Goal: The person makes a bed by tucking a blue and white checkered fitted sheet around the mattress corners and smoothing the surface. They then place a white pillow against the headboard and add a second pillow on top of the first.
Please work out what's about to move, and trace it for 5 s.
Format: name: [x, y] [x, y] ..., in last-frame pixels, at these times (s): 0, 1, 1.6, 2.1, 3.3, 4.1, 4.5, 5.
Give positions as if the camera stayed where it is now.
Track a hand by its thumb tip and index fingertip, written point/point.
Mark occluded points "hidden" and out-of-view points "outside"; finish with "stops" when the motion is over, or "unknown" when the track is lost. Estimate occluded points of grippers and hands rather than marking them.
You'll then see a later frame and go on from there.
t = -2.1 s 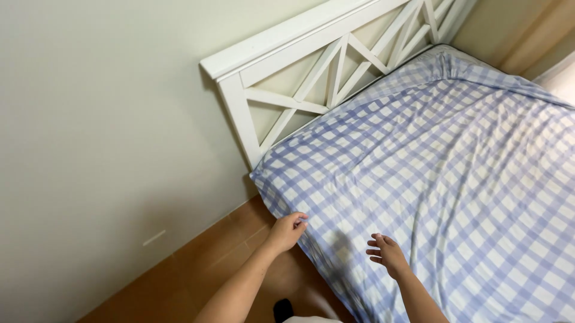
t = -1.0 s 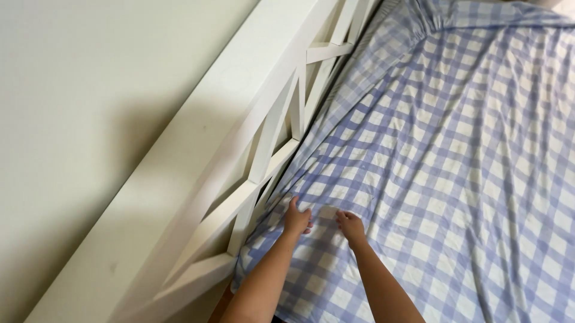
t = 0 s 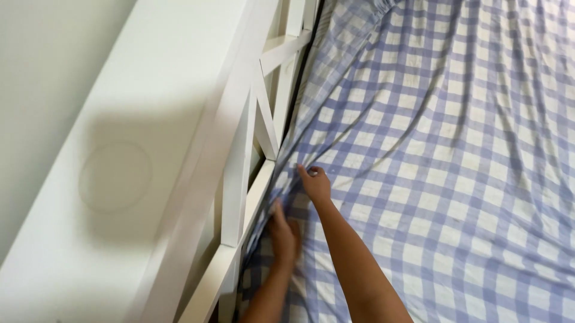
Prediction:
blue and white checkered fitted sheet: [431, 148] [424, 88] [411, 79] [448, 106] [508, 201] [541, 192] [447, 143] [447, 143]
left hand: [290, 219]/[277, 200] [345, 152]/[342, 140] [345, 147]/[341, 135] [345, 165]/[341, 149] [332, 257]/[340, 234] [325, 295]/[321, 279] [376, 256]/[372, 254] [387, 200]/[380, 184]
right hand: [299, 166]/[312, 170] [329, 92]/[343, 93] [303, 76]/[297, 77] [309, 141]/[305, 138] [395, 273]/[395, 268] [386, 313]/[382, 305] [430, 272]/[425, 264] [469, 211]/[464, 203]

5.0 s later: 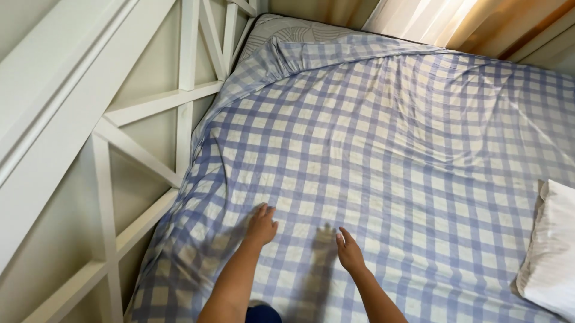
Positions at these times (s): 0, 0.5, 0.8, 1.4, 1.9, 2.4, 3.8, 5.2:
blue and white checkered fitted sheet: [377, 170] [377, 170] [377, 170] [329, 78] [338, 60] [331, 52] [334, 52] [320, 70]
left hand: [275, 222]/[273, 207] [285, 167]/[274, 150] [287, 116]/[277, 102] [261, 56]/[261, 52] [257, 41]/[256, 41] [255, 39]/[254, 40] [282, 28]/[288, 30] [281, 37]/[281, 45]
right hand: [336, 233]/[340, 226] [312, 168]/[317, 161] [308, 127]/[317, 117] [315, 71]/[319, 62] [317, 51]/[323, 44] [336, 13]/[331, 8] [315, 31]/[313, 21] [312, 36]/[316, 32]

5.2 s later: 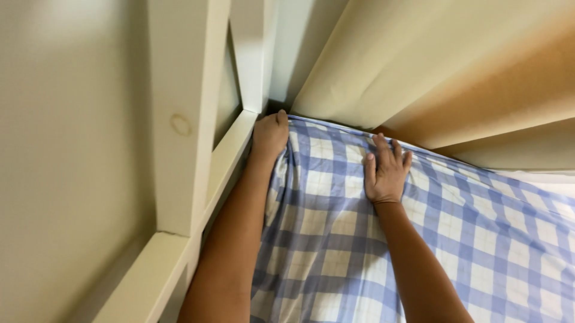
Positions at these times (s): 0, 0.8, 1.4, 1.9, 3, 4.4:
blue and white checkered fitted sheet: [386, 238] [376, 241] [341, 263] [343, 270] [373, 260] [426, 270]
left hand: [284, 114]/[281, 123] [270, 158]/[267, 145] [283, 161]/[283, 149] [281, 171]/[276, 150] [337, 214]/[318, 195] [376, 242]/[372, 221]
right hand: [370, 155]/[374, 137] [374, 158]/[373, 147] [300, 139]/[302, 138] [298, 176]/[293, 163] [350, 137]/[357, 126] [384, 231]/[388, 209]

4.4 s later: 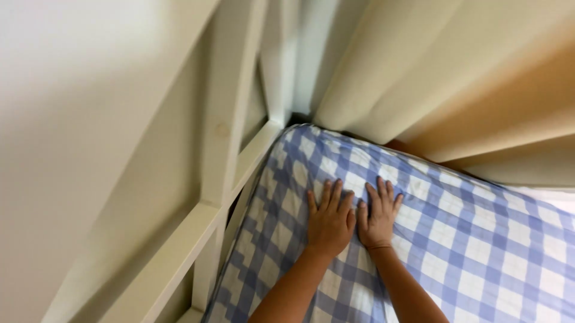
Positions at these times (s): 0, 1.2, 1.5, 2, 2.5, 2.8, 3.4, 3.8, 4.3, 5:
blue and white checkered fitted sheet: [395, 238] [415, 237] [404, 235] [388, 266] stops
left hand: [352, 209]/[351, 191] [364, 184]/[364, 165] [362, 186]/[362, 168] [353, 182]/[349, 164] [343, 194]/[338, 180] outside/[447, 302] outside outside outside outside
right hand: [363, 203]/[368, 185] [415, 145]/[419, 146] [421, 132]/[422, 131] [443, 267]/[451, 247] [468, 313]/[472, 292] [455, 305]/[461, 285] [452, 304]/[460, 284] outside outside outside

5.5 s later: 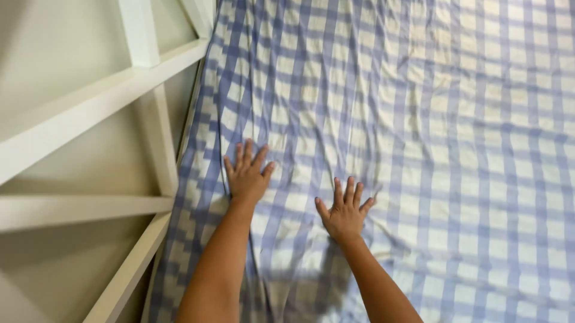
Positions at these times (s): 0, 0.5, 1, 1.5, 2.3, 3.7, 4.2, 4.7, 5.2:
blue and white checkered fitted sheet: [386, 153] [386, 153] [386, 153] [411, 271] [463, 298] [417, 129] stops
left hand: [274, 167]/[270, 148] [248, 235]/[231, 212] [232, 280]/[220, 261] [190, 295]/[187, 285] outside outside outside outside outside
right hand: [318, 201]/[338, 179] [288, 250]/[310, 225] outside/[280, 305] outside outside outside outside outside outside

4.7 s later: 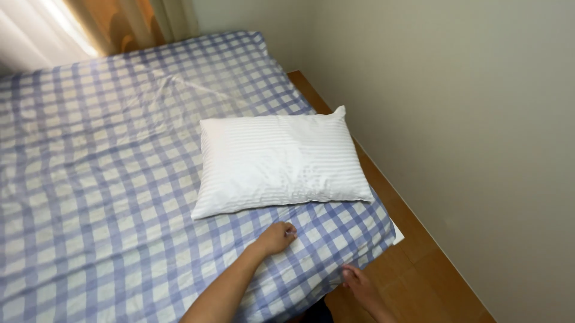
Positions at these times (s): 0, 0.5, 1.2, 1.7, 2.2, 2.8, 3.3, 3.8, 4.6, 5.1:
white striped pillow: [280, 163] [286, 165] [289, 168] [295, 189] [288, 197] [279, 204] [281, 200] [234, 208] [72, 307] [19, 296]
left hand: [295, 236]/[294, 233] [310, 171]/[301, 163] [302, 154]/[303, 155] [328, 168]/[327, 169] [278, 226]/[267, 217] [271, 223]/[254, 219] [267, 215]/[268, 218] [224, 245]/[226, 249] outside outside
right hand: [345, 268]/[341, 265] [345, 194]/[338, 200] [332, 167]/[321, 182] [328, 168]/[324, 174] [316, 191]/[313, 203] [286, 179]/[294, 197] [292, 182]/[291, 188] [246, 182]/[242, 192] [43, 300]/[42, 306] outside

